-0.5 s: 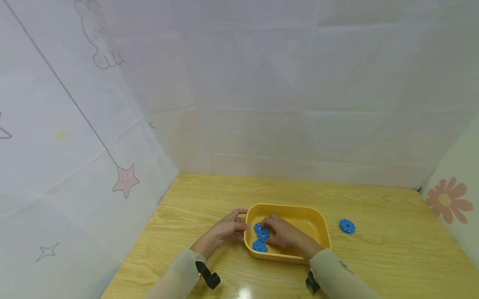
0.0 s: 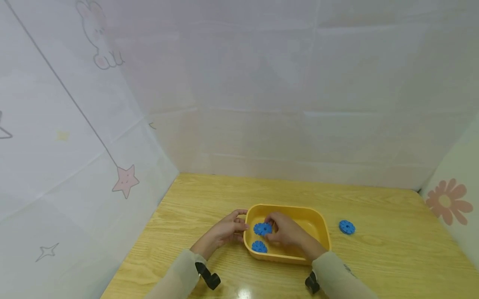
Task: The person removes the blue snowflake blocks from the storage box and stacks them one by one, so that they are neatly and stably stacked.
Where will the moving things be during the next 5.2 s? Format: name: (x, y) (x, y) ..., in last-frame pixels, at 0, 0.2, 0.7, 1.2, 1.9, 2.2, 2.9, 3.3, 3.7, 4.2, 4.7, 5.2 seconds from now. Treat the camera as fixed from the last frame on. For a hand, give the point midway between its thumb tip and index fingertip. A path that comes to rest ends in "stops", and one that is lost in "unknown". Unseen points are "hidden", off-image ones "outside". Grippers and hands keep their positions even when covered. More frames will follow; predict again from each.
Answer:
blue snowflake block: (266, 228) (269, 225) (289, 219) (311, 217) (338, 221) (346, 222) (348, 225) stops
right hand: (260, 231) (264, 228) (282, 222) (305, 219) (332, 222) (339, 225) (344, 227) (343, 228) (342, 228) (343, 222) (317, 212) (286, 215)

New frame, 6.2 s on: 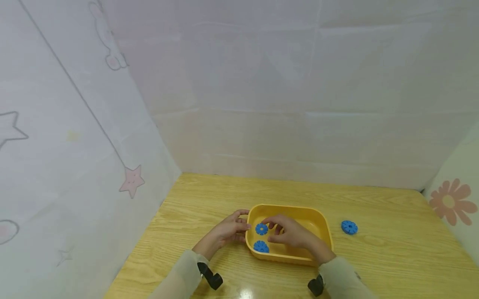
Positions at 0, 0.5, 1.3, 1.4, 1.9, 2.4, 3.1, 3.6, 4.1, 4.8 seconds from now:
blue snowflake block: (260, 246) (260, 246) (261, 247) (261, 246) (260, 246) (261, 246) (263, 239) (270, 230) (286, 223) (316, 217)
right hand: (259, 231) (255, 240) (254, 247) (254, 247) (254, 247) (254, 248) (256, 241) (264, 232) (279, 225) (309, 219)

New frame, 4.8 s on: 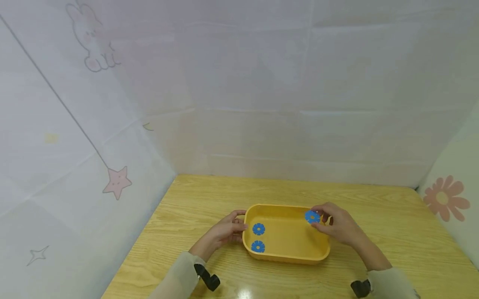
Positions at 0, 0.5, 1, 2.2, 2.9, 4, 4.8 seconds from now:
blue snowflake block: (312, 217) (332, 215) (346, 218) (346, 223) (345, 223) hidden (346, 224)
right hand: (305, 218) (326, 215) (338, 218) (340, 225) (339, 226) (307, 208) (277, 212)

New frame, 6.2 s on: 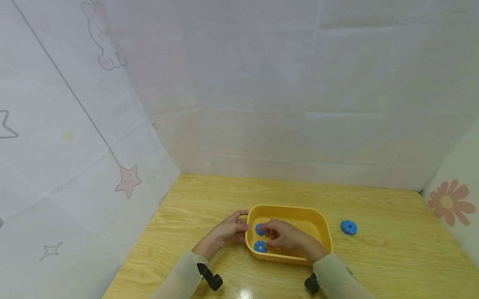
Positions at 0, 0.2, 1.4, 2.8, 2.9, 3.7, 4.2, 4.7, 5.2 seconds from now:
blue snowflake block: (260, 247) (260, 247) (261, 243) (330, 216) (335, 217) (350, 223) stops
right hand: (256, 238) (255, 241) (255, 244) (324, 217) (329, 217) (343, 225) (345, 228) (344, 226) (323, 212)

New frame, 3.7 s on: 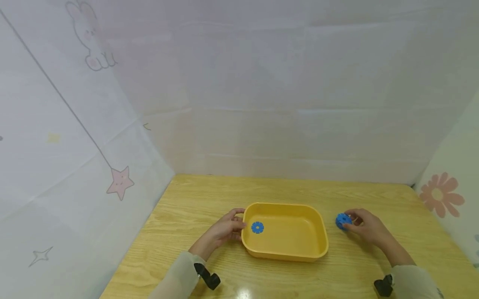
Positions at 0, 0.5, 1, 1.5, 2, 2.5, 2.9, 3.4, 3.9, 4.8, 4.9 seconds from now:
right hand: (338, 220) (340, 223) (339, 222) (318, 208) (288, 209) (275, 213) (266, 219) (257, 226) (251, 228) stops

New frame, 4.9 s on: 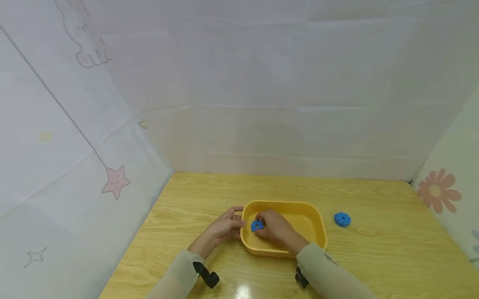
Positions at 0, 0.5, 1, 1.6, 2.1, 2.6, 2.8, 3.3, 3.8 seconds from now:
blue snowflake block: (257, 225) (266, 217) (288, 211) (321, 206) (337, 207) (343, 212) (343, 214) stops
right hand: (249, 228) (258, 220) (280, 213) (313, 207) (329, 208) (334, 213) (335, 215) (337, 218) (337, 220)

